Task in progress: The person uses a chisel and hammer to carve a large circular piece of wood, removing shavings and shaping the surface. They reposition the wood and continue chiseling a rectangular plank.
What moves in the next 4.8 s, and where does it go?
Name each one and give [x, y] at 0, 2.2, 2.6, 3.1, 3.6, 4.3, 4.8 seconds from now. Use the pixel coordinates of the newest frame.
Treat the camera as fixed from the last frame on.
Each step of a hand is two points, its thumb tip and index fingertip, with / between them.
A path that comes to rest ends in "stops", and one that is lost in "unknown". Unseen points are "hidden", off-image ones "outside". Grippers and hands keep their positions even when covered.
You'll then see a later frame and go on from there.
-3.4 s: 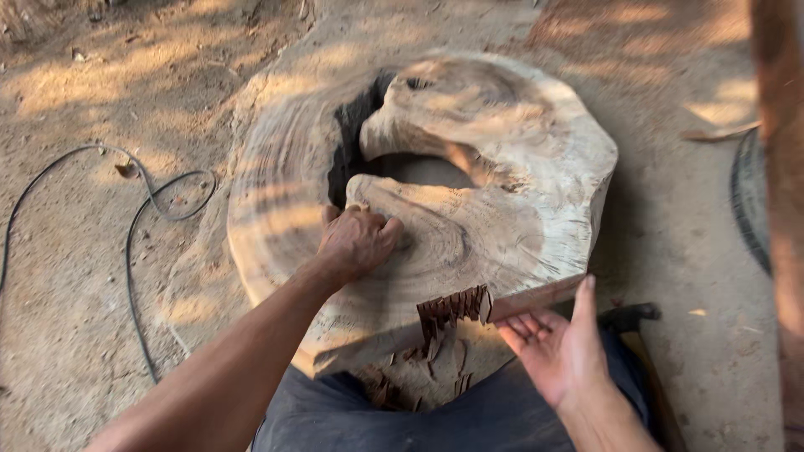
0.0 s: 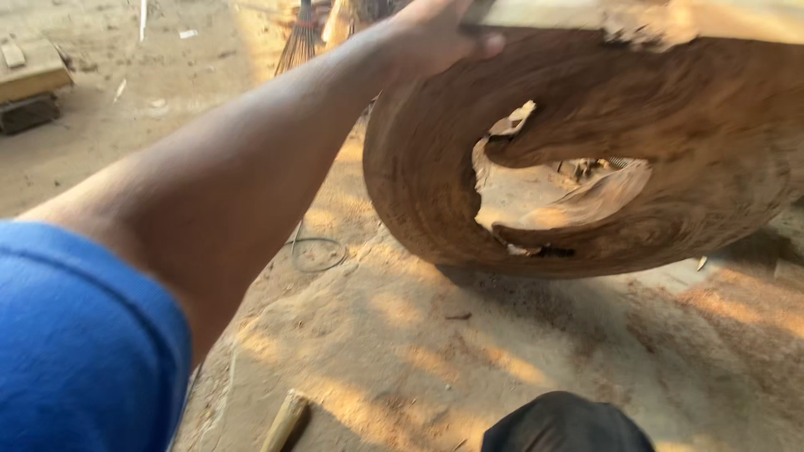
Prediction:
round wood slab with a hole: [584, 144] [560, 158] [544, 118] [578, 63] [573, 35] [606, 25] outside
wooden-handled chisel: [286, 423] [284, 91] outside outside outside outside outside
claw hammer with wooden handle: hidden [772, 150] [720, 69] outside [753, 44] [771, 60] outside
left hand: [498, 49]/outside [312, 77]/[306, 83] [458, 49]/[449, 57] [422, 93]/[429, 78] [453, 65]/[441, 60] outside outside
right hand: [667, 35]/[667, 50] [664, 114]/[699, 93] [646, 115]/[670, 91] [713, 106]/[731, 96] [690, 80]/[714, 89] [720, 90]/[737, 108] [749, 66]/[765, 80]

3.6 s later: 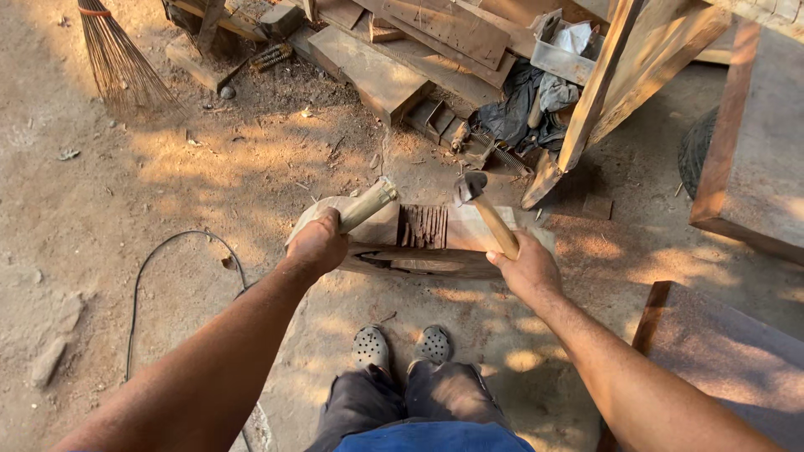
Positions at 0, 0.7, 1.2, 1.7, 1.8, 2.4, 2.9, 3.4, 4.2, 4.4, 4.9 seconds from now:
round wood slab with a hole: [421, 236] [440, 230] [451, 222] [472, 215] [474, 213] [466, 216] [473, 215] [474, 213] [470, 216] [475, 214] [460, 188]
wooden-handled chisel: [357, 213] [397, 123] [459, 109] [479, 97] [481, 93] [479, 96] [483, 97] [481, 90] [488, 88] [480, 95] [479, 82]
claw hammer with wooden handle: [513, 249] [532, 217] [546, 206] [572, 201] [572, 196] [560, 195] [574, 199] [573, 199] [568, 201] [575, 196] [604, 84]
left hand: [347, 234]/[335, 225] [402, 159]/[387, 151] [456, 124]/[430, 111] [459, 119]/[436, 113] [458, 120]/[434, 117] [449, 120]/[424, 117] [453, 122]/[430, 118] [455, 120]/[432, 114] [461, 124]/[443, 119] [470, 123]/[452, 118] [483, 103]/[472, 95]
right hand: [489, 257]/[506, 238] [511, 230]/[526, 219] [522, 222]/[536, 207] [535, 208]/[548, 209] [536, 205]/[553, 207] [526, 207]/[538, 199] [530, 212]/[544, 210] [531, 210]/[544, 208] [526, 213]/[552, 209] [533, 213]/[561, 206] [556, 93]/[566, 98]

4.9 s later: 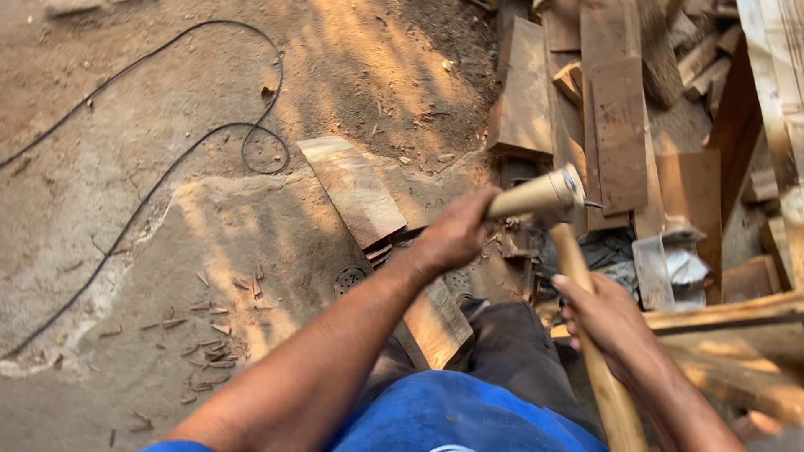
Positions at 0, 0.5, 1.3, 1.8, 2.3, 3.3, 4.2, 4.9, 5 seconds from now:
wooden-handled chisel: [487, 211] [455, 209] [463, 211] [460, 210] [472, 212] [458, 218] [456, 214] stops
claw hammer with wooden handle: [593, 326] [622, 259] [645, 237] [622, 263] [656, 234] [659, 235] [680, 233] [645, 220] [614, 254]
left hand: [497, 222]/[499, 205] [478, 217]/[467, 199] [483, 218]/[471, 205] [478, 216]/[465, 208] [492, 224]/[481, 212] [478, 222]/[468, 211] [480, 220]/[467, 210] [471, 212]/[461, 208] [472, 214]/[460, 209]
right hand: [556, 285]/[561, 296] [599, 241]/[602, 251] [632, 202]/[626, 223] [611, 212]/[613, 235] [643, 195]/[640, 218] [633, 205]/[640, 227] [666, 191]/[666, 205] [600, 212]/[611, 217] [589, 223]/[601, 226]

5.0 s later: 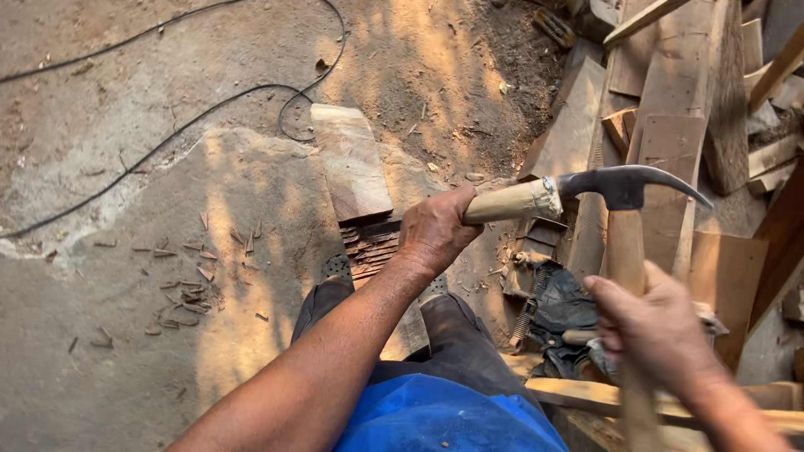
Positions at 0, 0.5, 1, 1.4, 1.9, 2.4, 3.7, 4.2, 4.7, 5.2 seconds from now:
wooden-handled chisel: [461, 212] [468, 224] [473, 226] [468, 224] [439, 237] [457, 220] [484, 243] [512, 242] [487, 231] [491, 229]
claw hammer with wooden handle: [631, 301] [683, 293] [714, 328] [651, 311] [709, 309] [647, 310] [717, 330] [742, 324] [676, 314] [695, 308]
left hand: [484, 215]/[473, 206] [495, 235]/[488, 218] [502, 230]/[487, 222] [491, 227]/[484, 216] [474, 234]/[460, 231] [482, 219]/[471, 214] [509, 244]/[487, 241] [537, 246]/[519, 238] [516, 231]/[503, 228] [512, 226]/[498, 222]
right hand: [612, 259]/[624, 267] [664, 253]/[678, 264] [677, 253]/[663, 274] [643, 263]/[642, 302] [701, 258]/[689, 283] [634, 266]/[645, 292] [697, 272]/[678, 297] [755, 276]/[723, 298] [678, 287]/[665, 308] [704, 297]/[701, 311]

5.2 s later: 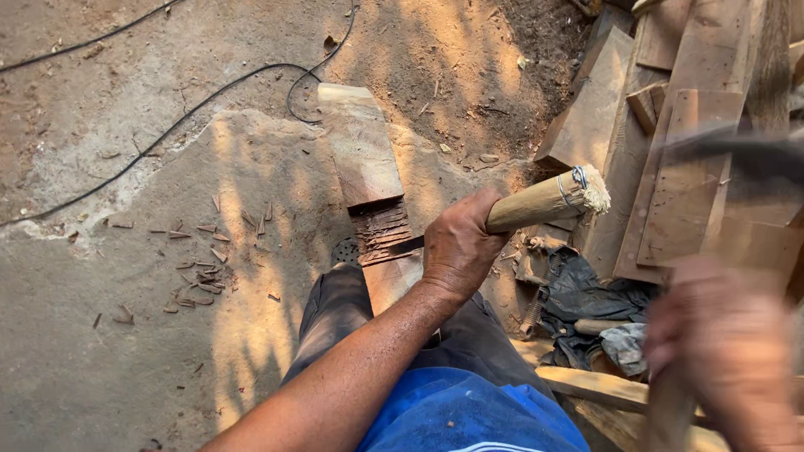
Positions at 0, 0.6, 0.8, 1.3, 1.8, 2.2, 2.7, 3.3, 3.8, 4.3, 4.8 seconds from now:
wooden-handled chisel: [492, 218] [483, 229] [448, 236] [521, 217] [513, 214] [511, 219] [510, 220] [497, 227] [485, 229] [515, 215] [517, 214]
claw hammer with wooden handle: [703, 301] [692, 298] [741, 283] [754, 301] [762, 358] [758, 284] [692, 290] [691, 307] [745, 295] [769, 307] [758, 392]
left hand: [515, 216]/[500, 211] [500, 229]/[483, 227] [487, 232]/[477, 221] [548, 219]/[524, 212] [543, 211]/[520, 209] [536, 218]/[517, 216] [529, 221]/[512, 216] [506, 230]/[501, 223] [508, 234]/[497, 219] [543, 214]/[524, 213] [540, 211]/[522, 208]
right hand: [714, 291]/[710, 305] [695, 259]/[676, 285] [728, 254]/[712, 287] [781, 242]/[743, 267] outside/[787, 288] [733, 264]/[710, 283] [697, 247]/[689, 277] [690, 264]/[682, 290] [725, 245]/[708, 279] [797, 255]/[754, 279] outside

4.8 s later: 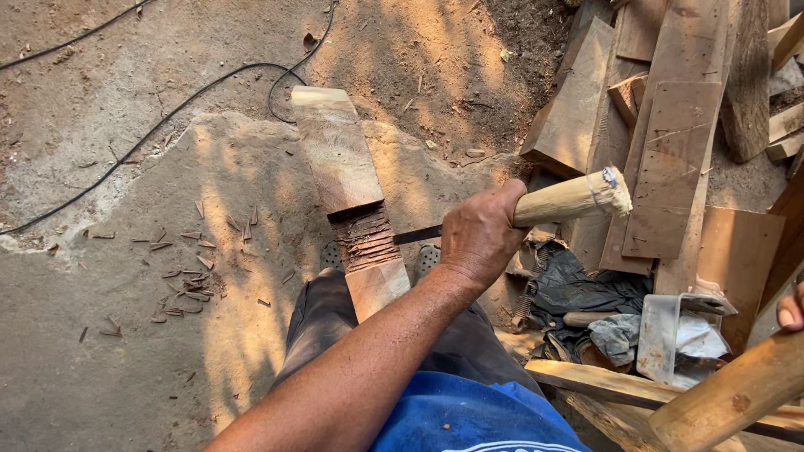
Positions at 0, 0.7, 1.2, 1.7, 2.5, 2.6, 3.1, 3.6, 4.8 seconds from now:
wooden-handled chisel: [513, 213] [506, 205] [500, 223] [496, 223] [506, 222] [507, 219] [499, 224] [497, 224] [464, 235]
claw hammer with wooden handle: [747, 387] [753, 285] [694, 303] [679, 312] [751, 406] [734, 384] [716, 315] [744, 393] [737, 296]
left hand: [536, 210]/[518, 207] [523, 207]/[513, 207] [528, 212]/[509, 213] [507, 224]/[495, 216] [538, 227]/[516, 217] [536, 220]/[512, 216] [525, 223]/[514, 215] [524, 213]/[503, 215] [498, 235]/[478, 233]
right hand: outside [753, 236]/[721, 267] [690, 250]/[680, 282] [680, 270]/[671, 302] outside/[788, 318] [772, 299]/[740, 316] [701, 299]/[696, 327] outside [738, 265]/[712, 298]

